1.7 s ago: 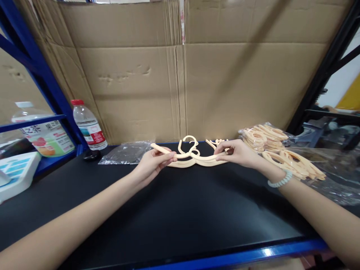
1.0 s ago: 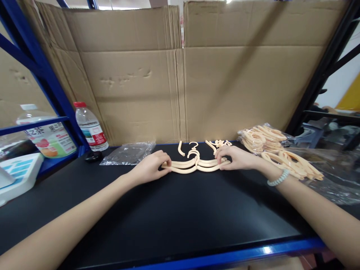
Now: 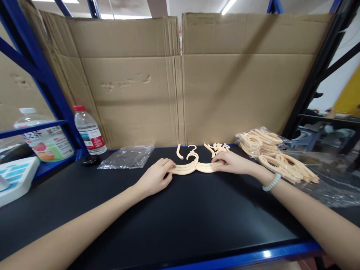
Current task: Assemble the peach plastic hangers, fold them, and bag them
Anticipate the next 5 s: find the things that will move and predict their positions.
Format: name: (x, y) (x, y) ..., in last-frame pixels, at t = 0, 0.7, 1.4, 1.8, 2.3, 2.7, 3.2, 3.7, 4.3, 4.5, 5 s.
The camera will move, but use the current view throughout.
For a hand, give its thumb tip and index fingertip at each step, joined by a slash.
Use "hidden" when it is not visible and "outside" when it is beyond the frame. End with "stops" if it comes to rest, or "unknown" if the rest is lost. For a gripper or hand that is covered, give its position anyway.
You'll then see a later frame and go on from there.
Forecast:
peach hanger arm: (178, 152) (178, 152) (178, 152) (178, 152) (178, 152) (178, 152) (178, 152) (178, 152) (175, 146) (175, 152) (175, 164)
peach hanger hook: (193, 147) (193, 147) (193, 147) (193, 147) (193, 147) (193, 147) (193, 147) (192, 146) (198, 135) (201, 144) (198, 160)
left hand: (170, 173)/(177, 170) (170, 173)/(177, 169) (170, 173)/(177, 170) (171, 173)/(177, 171) (170, 173)/(177, 171) (170, 173)/(177, 171) (171, 169)/(177, 167) (179, 149)/(176, 148) (178, 146)/(176, 146) (177, 152)/(177, 155) (183, 165)/(176, 163)
right hand: (214, 169)/(212, 166) (217, 163)/(215, 160) (217, 166)/(215, 163) (218, 165)/(216, 164) (219, 166)/(217, 164) (219, 166)/(217, 164) (216, 160)/(213, 159) (196, 146)/(190, 147) (200, 133)/(198, 135) (205, 140)/(201, 140) (202, 158)/(195, 161)

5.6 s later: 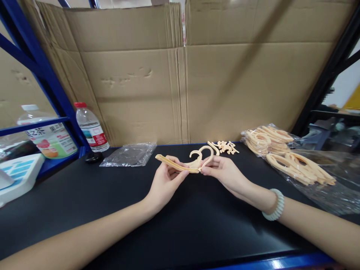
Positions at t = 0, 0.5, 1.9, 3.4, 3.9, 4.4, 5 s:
peach hanger hook: (209, 153) (204, 155) (202, 158) (190, 154) (186, 156) (182, 163) (186, 165)
peach hanger arm: (214, 147) (214, 147) (214, 147) (214, 143) (201, 154) (194, 151) (202, 159)
left hand: (189, 171)/(179, 165) (190, 173)/(184, 174) (195, 177)/(190, 171) (196, 173)/(187, 167) (196, 176)/(185, 167) (194, 178)/(186, 165) (198, 181)/(190, 168)
right hand: (201, 171)/(202, 165) (199, 169)/(201, 170) (202, 172)/(207, 174) (218, 141)/(216, 141) (209, 159)/(207, 150) (202, 167)/(200, 165) (198, 178)/(198, 171)

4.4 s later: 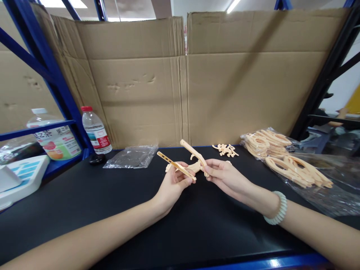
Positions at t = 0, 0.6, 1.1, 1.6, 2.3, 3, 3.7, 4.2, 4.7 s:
peach plastic hanger: (200, 167) (200, 167) (200, 167) (200, 167) (200, 167) (200, 167) (202, 170) (202, 168) (196, 160)
peach plastic hanger: (200, 164) (200, 164) (200, 164) (200, 164) (200, 164) (200, 164) (202, 165) (202, 164) (196, 156)
peach hanger arm: (177, 166) (181, 166) (182, 166) (180, 165) (170, 160) (184, 176) (186, 178) (186, 175) (180, 165)
peach hanger hook: (184, 164) (187, 166) (190, 162) (191, 158) (188, 148) (199, 156) (198, 159) (199, 157) (193, 151)
peach hanger arm: (195, 154) (203, 161) (204, 160) (205, 158) (212, 164) (217, 174) (217, 178) (214, 175) (207, 164)
left hand: (195, 179)/(187, 167) (199, 182)/(191, 170) (200, 183)/(192, 172) (199, 180)/(192, 172) (185, 164)/(178, 161) (173, 175)/(173, 174) (178, 180)/(184, 173) (198, 194)/(191, 171) (193, 180)/(185, 162)
right hand: (202, 169)/(201, 167) (199, 179)/(199, 173) (199, 180)/(202, 174) (198, 178)/(208, 174) (216, 168)/(217, 163) (224, 175)/(226, 172) (224, 180)/(218, 166) (211, 177)/(204, 164) (208, 166)/(199, 157)

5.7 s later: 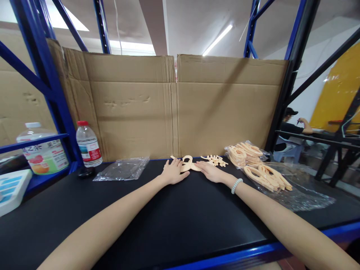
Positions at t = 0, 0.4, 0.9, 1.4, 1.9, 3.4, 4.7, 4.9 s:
peach hanger arm: (180, 169) (174, 170) (174, 172) (171, 172) (171, 172) (171, 172) (172, 178) (172, 177)
peach hanger arm: (199, 169) (194, 170) (195, 172) (197, 172) (197, 172) (197, 172) (198, 179) (196, 177)
small notched peach hanger end piece: hidden hidden hidden (215, 161) (215, 161) (217, 161) (212, 160) (206, 158)
left hand: (190, 172)/(186, 164) (179, 171)/(179, 168) (179, 174)/(179, 166) (177, 188)/(183, 184) (177, 189)/(183, 183) (175, 185)/(174, 172) (170, 178)/(176, 177) (170, 178)/(176, 176)
right hand: (201, 169)/(193, 165) (195, 170)/(187, 165) (198, 172)/(190, 167) (196, 183)/(190, 183) (197, 184)/(190, 183) (221, 163)/(216, 159) (214, 157)/(214, 157) (211, 161)/(213, 161)

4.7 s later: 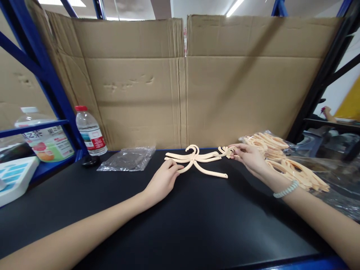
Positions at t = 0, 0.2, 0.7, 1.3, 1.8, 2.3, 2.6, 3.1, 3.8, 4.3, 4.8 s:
peach hanger arm: (181, 170) (181, 169) (179, 168) (178, 168) (179, 169) (178, 168) (179, 168) (179, 168) (177, 167) (175, 170) (174, 181)
peach hanger hook: (194, 149) (194, 144) (191, 145) (190, 149) (191, 150) (190, 146) (191, 148) (191, 150) (186, 139) (188, 151) (189, 165)
peach hanger arm: (210, 173) (209, 171) (207, 166) (206, 167) (207, 168) (206, 165) (206, 166) (207, 167) (205, 162) (205, 161) (209, 180)
small notched peach hanger end piece: (228, 151) (222, 149) (232, 146) (227, 156) (227, 157) (232, 148) (228, 153) (226, 155) (229, 148) (232, 154) (235, 173)
left hand: (179, 171)/(186, 169) (178, 170)/(186, 169) (176, 170)/(182, 170) (174, 170)/(180, 171) (174, 171)/(181, 171) (174, 171)/(181, 170) (175, 171)/(181, 171) (175, 171)/(182, 170) (176, 169)/(184, 168) (171, 172)/(176, 173) (171, 180)/(174, 185)
right hand: (231, 149)/(229, 148) (227, 153)/(228, 153) (224, 158)/(226, 156) (220, 163)/(224, 164) (220, 164)/(224, 164) (222, 156)/(224, 159) (222, 160)/(224, 162) (221, 163)/(225, 164) (219, 158)/(225, 158) (229, 150)/(227, 149) (234, 174)/(233, 173)

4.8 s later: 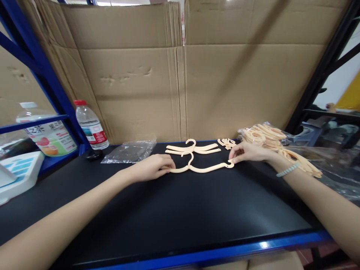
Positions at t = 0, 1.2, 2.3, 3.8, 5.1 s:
peach plastic hanger: (193, 151) (193, 151) (193, 151) (193, 150) (189, 142)
small notched peach hanger end piece: (229, 143) (229, 143) (229, 143) (229, 144) (228, 133)
left hand: (172, 169)/(175, 174) (166, 158)/(170, 157) (160, 165)/(172, 161) (167, 154)/(171, 151) (166, 153)/(163, 154)
right hand: (232, 163)/(231, 162) (228, 153)/(227, 155) (217, 168)/(217, 167) (233, 148)/(228, 147) (226, 146)/(228, 139)

